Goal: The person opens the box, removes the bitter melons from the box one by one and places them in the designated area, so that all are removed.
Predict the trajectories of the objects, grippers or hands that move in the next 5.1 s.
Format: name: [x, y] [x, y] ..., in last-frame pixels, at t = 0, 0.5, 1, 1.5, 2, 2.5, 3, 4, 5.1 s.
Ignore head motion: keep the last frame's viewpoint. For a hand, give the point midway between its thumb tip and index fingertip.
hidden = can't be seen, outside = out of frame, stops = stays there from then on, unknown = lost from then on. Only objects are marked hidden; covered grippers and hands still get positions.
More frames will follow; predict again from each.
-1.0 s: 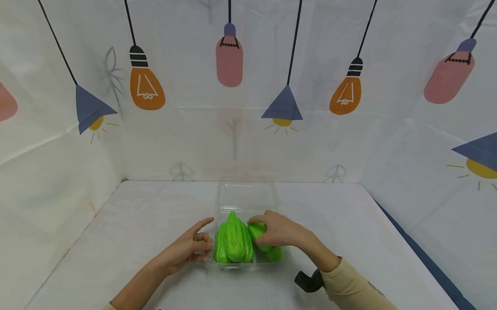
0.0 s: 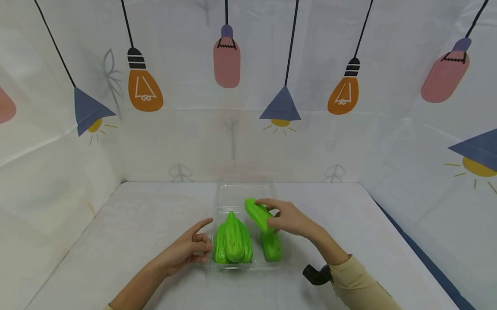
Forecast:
green bitter melon: [260, 215] [265, 201] [272, 193] [279, 189] [285, 189] [286, 192] [282, 193] stops
right hand: [263, 216] [271, 201] [278, 193] [286, 189] [291, 189] [291, 192] [288, 193] [289, 194] [293, 191]

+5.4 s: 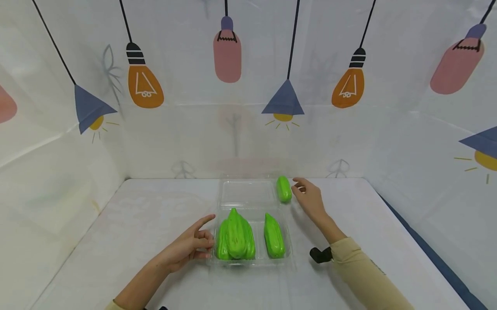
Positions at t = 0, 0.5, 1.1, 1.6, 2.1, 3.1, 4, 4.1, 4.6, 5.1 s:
green bitter melon: [236, 235] [236, 235] [236, 235] [236, 235] [235, 235] [235, 233] [240, 223] [241, 222] [246, 217] [257, 206]
right hand: [294, 184] [279, 185] [259, 198] [239, 221] [230, 229] [229, 228] [237, 219] [238, 218] [243, 213] [255, 203]

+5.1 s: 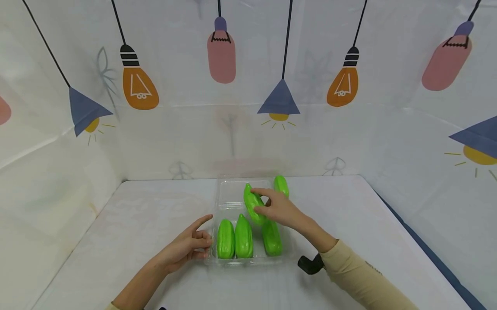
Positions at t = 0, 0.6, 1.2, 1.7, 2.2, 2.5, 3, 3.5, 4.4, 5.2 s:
green bitter melon: [254, 205] [269, 197] [281, 190] [288, 184] [294, 183] stops
right hand: [252, 202] [268, 191] [281, 185] [290, 179] [297, 178] [300, 179] [299, 182] [300, 184] [306, 180] [300, 177]

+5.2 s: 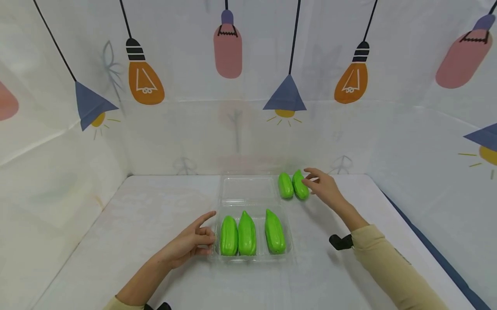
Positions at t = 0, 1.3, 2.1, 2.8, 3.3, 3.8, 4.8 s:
right hand: [305, 176] [275, 200] [266, 217] [262, 232] [259, 235] [259, 235] [262, 222]

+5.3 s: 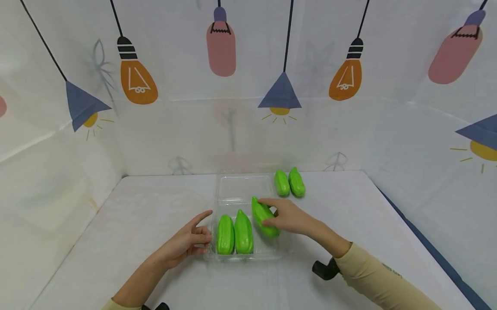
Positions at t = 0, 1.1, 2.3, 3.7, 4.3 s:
green bitter melon: [265, 218] [270, 209] [279, 199] [297, 186] [306, 180]
right hand: [259, 215] [266, 206] [276, 196] [296, 181] [306, 175]

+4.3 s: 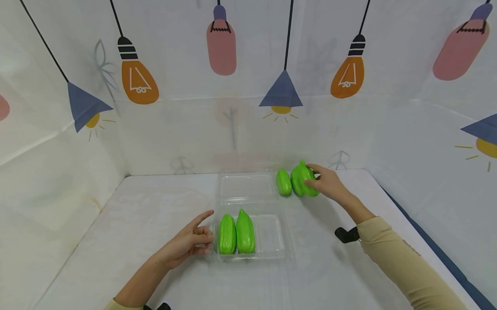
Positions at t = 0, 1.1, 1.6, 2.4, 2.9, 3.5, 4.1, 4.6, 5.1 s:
right hand: [308, 173] [317, 173] [317, 175] [316, 175] [319, 176] [323, 174] [317, 172] [308, 175] [289, 182]

